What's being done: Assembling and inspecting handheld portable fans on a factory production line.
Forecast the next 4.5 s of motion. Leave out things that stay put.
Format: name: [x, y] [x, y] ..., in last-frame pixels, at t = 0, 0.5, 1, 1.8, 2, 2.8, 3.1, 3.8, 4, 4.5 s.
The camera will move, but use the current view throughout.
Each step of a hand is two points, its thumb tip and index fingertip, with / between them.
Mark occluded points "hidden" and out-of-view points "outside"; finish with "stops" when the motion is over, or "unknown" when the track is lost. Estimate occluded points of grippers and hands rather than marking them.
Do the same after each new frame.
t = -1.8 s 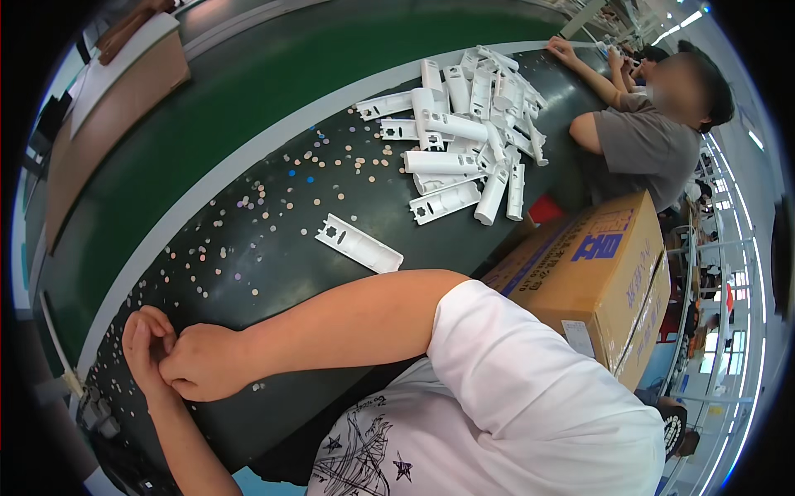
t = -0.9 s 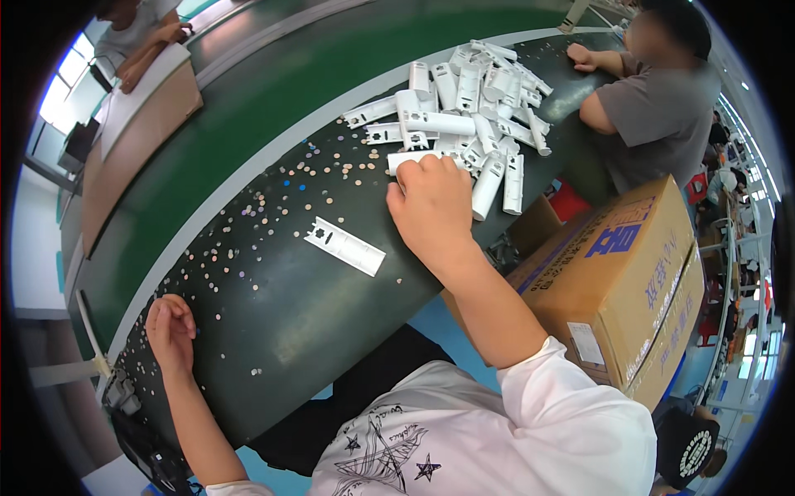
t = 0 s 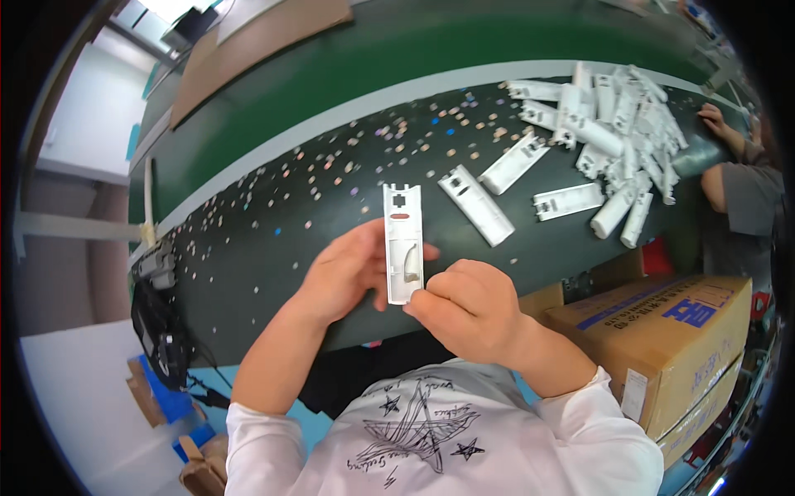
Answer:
white plastic fan handle shell: [477, 206] [477, 206] [477, 206] [477, 206] [477, 206] [477, 206] [477, 206] [477, 206] [477, 206] [441, 228]
white plastic fan handle shell: [404, 244] [391, 262] [400, 265] [391, 265] [468, 205] [479, 196] [476, 195] [478, 194] [480, 197] [465, 214]
left hand: [367, 225]/[411, 220] [371, 264]/[409, 230] [388, 267]/[414, 235] [386, 278]/[395, 240] [388, 259]/[405, 236] [392, 254]/[411, 263] stops
right hand: [416, 305]/[420, 298] [425, 292]/[409, 277] [425, 296]/[410, 292] [409, 315]/[410, 259] [469, 261]/[489, 216] [486, 238]/[494, 213] [489, 238]/[492, 215] [499, 219]/[516, 190] [494, 228]/[508, 197] [466, 272]/[462, 227]

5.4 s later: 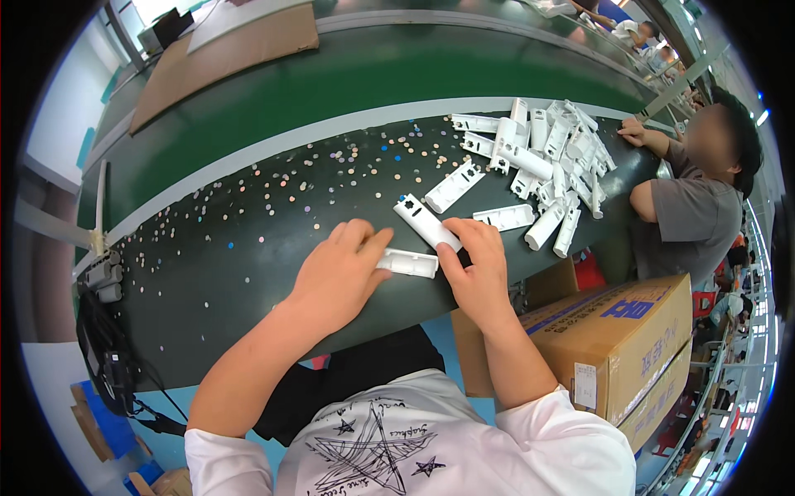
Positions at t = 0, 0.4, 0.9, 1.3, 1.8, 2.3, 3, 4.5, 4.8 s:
white plastic fan handle shell: [404, 262] [380, 270] [399, 253] [399, 209] [400, 213] [391, 209] [381, 201] stops
white plastic fan handle shell: [427, 224] [413, 218] [412, 205] [426, 205] [423, 212] [420, 214] [405, 197] stops
white plastic fan handle shell: [455, 186] [455, 186] [455, 186] [460, 183] [433, 176] [432, 188] [434, 189] [427, 192] [427, 192]
white plastic fan handle shell: [504, 218] [504, 218] [504, 218] [504, 218] [504, 218] [504, 218] [504, 218] [459, 195] [457, 186]
left hand: [377, 271]/[385, 240] [358, 271]/[370, 246] [410, 295]/[400, 245] [410, 248]/[401, 201] [409, 261]/[421, 221] [421, 274]/[433, 230] [412, 262]/[412, 212] [406, 258]/[408, 214] [406, 256]/[409, 213]
right hand: [440, 249]/[448, 226] [402, 297]/[403, 272] [429, 235]/[428, 210] [453, 197]/[474, 169] [445, 186]/[449, 158] [450, 204]/[453, 182] [452, 211]/[455, 192] [468, 173]/[472, 159] [462, 217]/[471, 196]

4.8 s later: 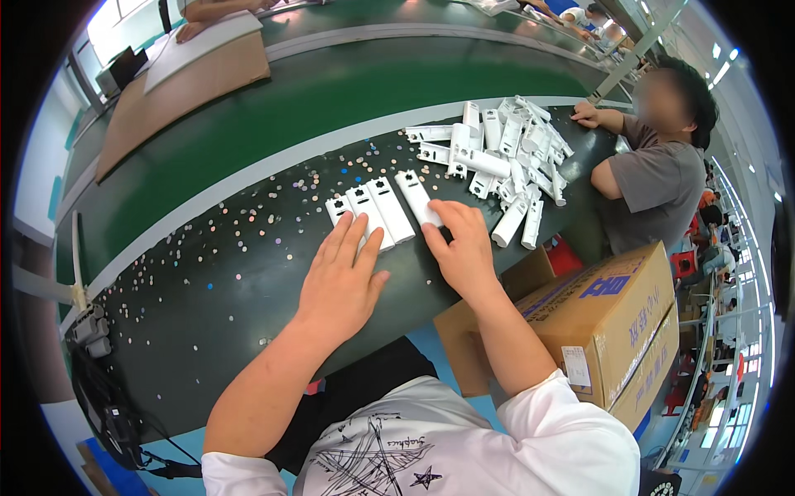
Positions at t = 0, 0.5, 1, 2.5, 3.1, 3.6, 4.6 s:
white plastic fan handle shell: [482, 161] [477, 158] [429, 193] [421, 192] stops
white plastic fan handle shell: [458, 149] [458, 149] [458, 149] [457, 139] [305, 285] [306, 252] [319, 249]
white plastic fan handle shell: [436, 154] [436, 154] [436, 154] [436, 154] [436, 154] [440, 140] [434, 188]
white plastic fan handle shell: [430, 133] [430, 133] [430, 133] [430, 133] [430, 133] [430, 133] [444, 142]
right hand: [428, 228]/[434, 206] [479, 169]/[486, 141] [430, 198]/[441, 178] [454, 165]/[468, 142] [391, 210]/[382, 195] [437, 155]/[446, 134] [448, 152]/[450, 134]

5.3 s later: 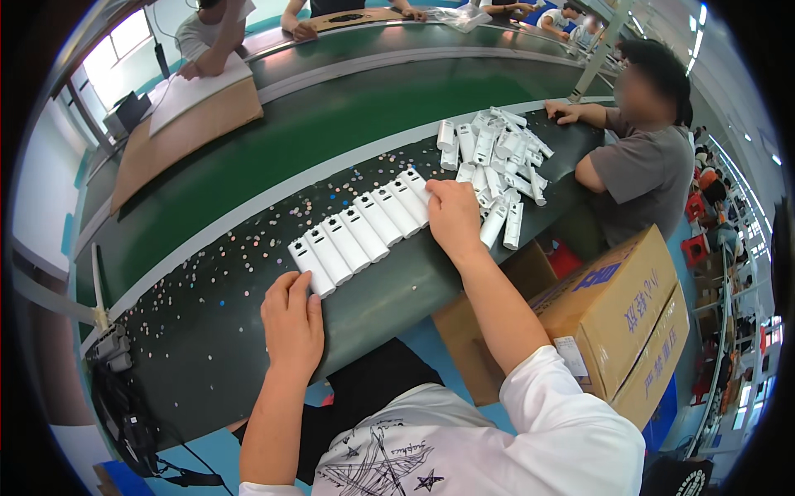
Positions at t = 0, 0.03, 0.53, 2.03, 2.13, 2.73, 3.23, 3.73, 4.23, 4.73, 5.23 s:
white plastic fan handle shell: [328, 255] [326, 257] [277, 293] [253, 304] stops
white plastic fan handle shell: [347, 244] [345, 245] [271, 299] stops
white plastic fan handle shell: [364, 234] [363, 236] [289, 288] stops
white plastic fan handle shell: [378, 219] [376, 221] [302, 271] stops
white plastic fan handle shell: [396, 212] [394, 212] [321, 261] stops
white plastic fan handle shell: [312, 268] [309, 270] [257, 298] [236, 317] stops
white plastic fan handle shell: [410, 203] [408, 204] [339, 248] stops
white plastic fan handle shell: [420, 191] [416, 193] [352, 233] stops
white plastic fan handle shell: hidden hidden hidden [396, 213] [400, 215] [404, 196] [403, 186] [403, 186] [400, 189] [380, 206] [380, 206]
left hand: [312, 299]/[307, 277] [311, 299]/[305, 277] [301, 299]/[291, 279] [278, 334]/[271, 305] stops
right hand: [437, 195]/[429, 188] [436, 196]/[427, 189] [405, 177]/[400, 174] [408, 222]/[403, 207] [415, 222]/[410, 206] [418, 199]/[416, 186] [381, 227]/[382, 201] [397, 215]/[391, 200] [420, 199]/[416, 182] [423, 194]/[429, 173] [441, 203]/[434, 187]

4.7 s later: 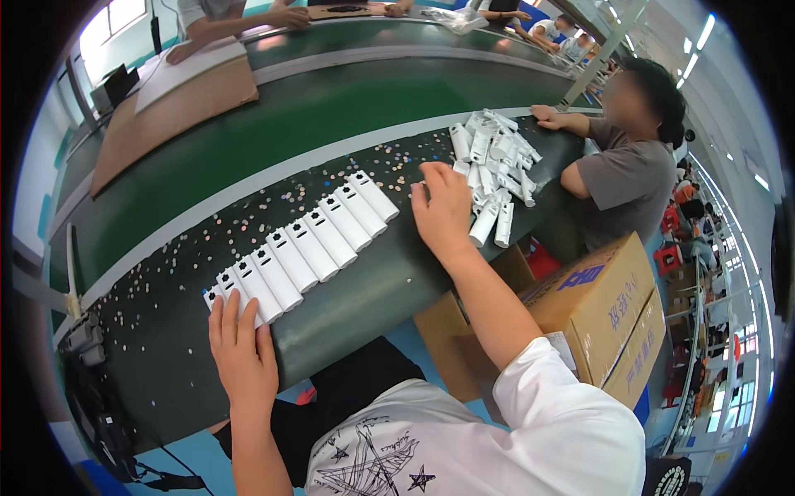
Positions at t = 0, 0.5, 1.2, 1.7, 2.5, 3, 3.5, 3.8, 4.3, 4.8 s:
white plastic fan handle shell: [240, 295] [240, 295] [240, 295] [239, 301] [282, 214] stops
white plastic fan handle shell: [258, 290] [258, 290] [258, 290] [258, 290] [301, 209] stops
white plastic fan handle shell: [277, 278] [277, 278] [277, 278] [276, 278] [320, 201] stops
white plastic fan handle shell: [292, 260] [292, 260] [292, 260] [291, 261] [339, 192] stops
white plastic fan handle shell: [312, 250] [312, 250] [312, 250] [312, 251] [358, 186] stops
white plastic fan handle shell: [220, 306] [220, 306] [220, 306] [224, 317] [262, 224] stops
white plastic fan handle shell: [330, 238] [330, 238] [330, 238] [330, 239] [377, 181] [371, 177] stops
white plastic fan handle shell: [344, 223] [344, 223] [344, 223] [345, 224] [392, 173] [386, 168] stops
white plastic fan handle shell: [360, 211] [360, 211] [360, 211] [360, 212] [406, 168] stops
white plastic fan handle shell: [374, 197] [374, 197] [374, 197] [373, 198] [418, 160] stops
white plastic fan handle shell: hidden [418, 179] [401, 188] [388, 189] [431, 156] stops
white plastic fan handle shell: hidden hidden hidden hidden hidden [479, 223] [376, 253] [381, 252] [309, 284] [307, 297]
white plastic fan handle shell: hidden hidden hidden [507, 225] [507, 225] [504, 232] [479, 247] [439, 240] [351, 259] [331, 272]
white plastic fan handle shell: hidden hidden hidden hidden hidden [481, 214] [395, 232] stops
left hand: [256, 331]/[251, 306] [260, 326]/[255, 302] [262, 325]/[254, 302] [248, 348]/[234, 323] [267, 257]/[267, 229] [283, 342]/[273, 309] [369, 306]/[368, 263] [370, 298]/[378, 277] [322, 325]/[319, 300] [330, 333]/[320, 307]
right hand: [418, 188]/[426, 166] [437, 197]/[431, 181] [399, 156]/[396, 143] [400, 207]/[399, 194] [423, 184]/[426, 163] [430, 274]/[452, 245] [475, 264]/[483, 236] [438, 251]/[438, 239] [353, 267]/[350, 250] [338, 268]/[334, 251]

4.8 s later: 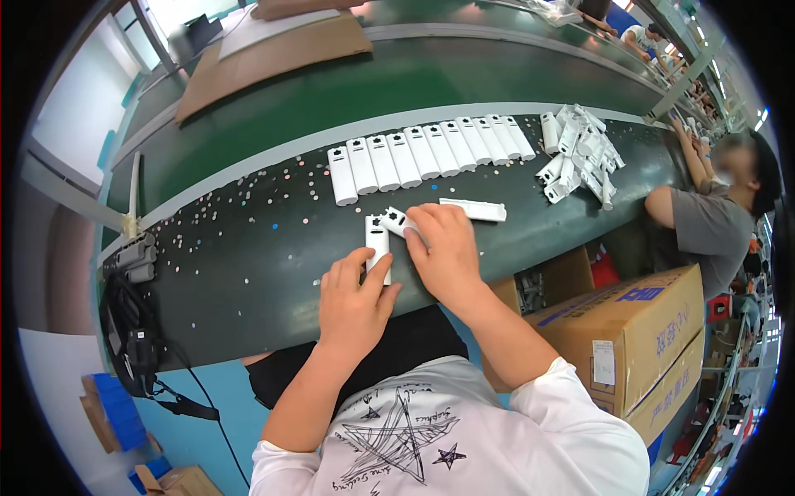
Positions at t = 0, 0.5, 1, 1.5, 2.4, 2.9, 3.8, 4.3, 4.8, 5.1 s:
white plastic fan handle shell: [378, 248] [375, 247] [374, 247] [375, 244] [351, 229] [359, 228] [365, 232] stops
white plastic fan handle shell: [406, 228] [405, 241] [399, 242] [399, 241] [373, 229] [379, 229] [380, 223] stops
white plastic fan handle shell: [473, 211] [473, 211] [465, 214] [441, 214] [411, 213] stops
white plastic fan handle shell: hidden hidden hidden hidden hidden [516, 184] [461, 194] [472, 195] [501, 200] [502, 196]
white plastic fan handle shell: hidden hidden hidden hidden hidden [530, 186] [479, 209] [430, 199] [460, 203] [482, 208]
white plastic fan handle shell: hidden hidden hidden hidden hidden [544, 198] [473, 219] [453, 248] stops
left hand: [391, 289]/[387, 261] [397, 289]/[388, 261] [393, 285]/[387, 255] [397, 282]/[402, 259] [365, 271]/[369, 246] [373, 270]/[375, 246] [458, 259]/[456, 220] [406, 220]/[405, 193] [437, 196]/[434, 180] [466, 184]/[475, 163]
right hand: [413, 227]/[413, 209] [406, 252]/[408, 227] [470, 227]/[471, 205] [458, 227]/[461, 212] [466, 217]/[483, 188] [487, 231]/[496, 209] [486, 230]/[491, 202] [484, 232]/[489, 208] [500, 218]/[508, 201] [503, 215]/[509, 197]

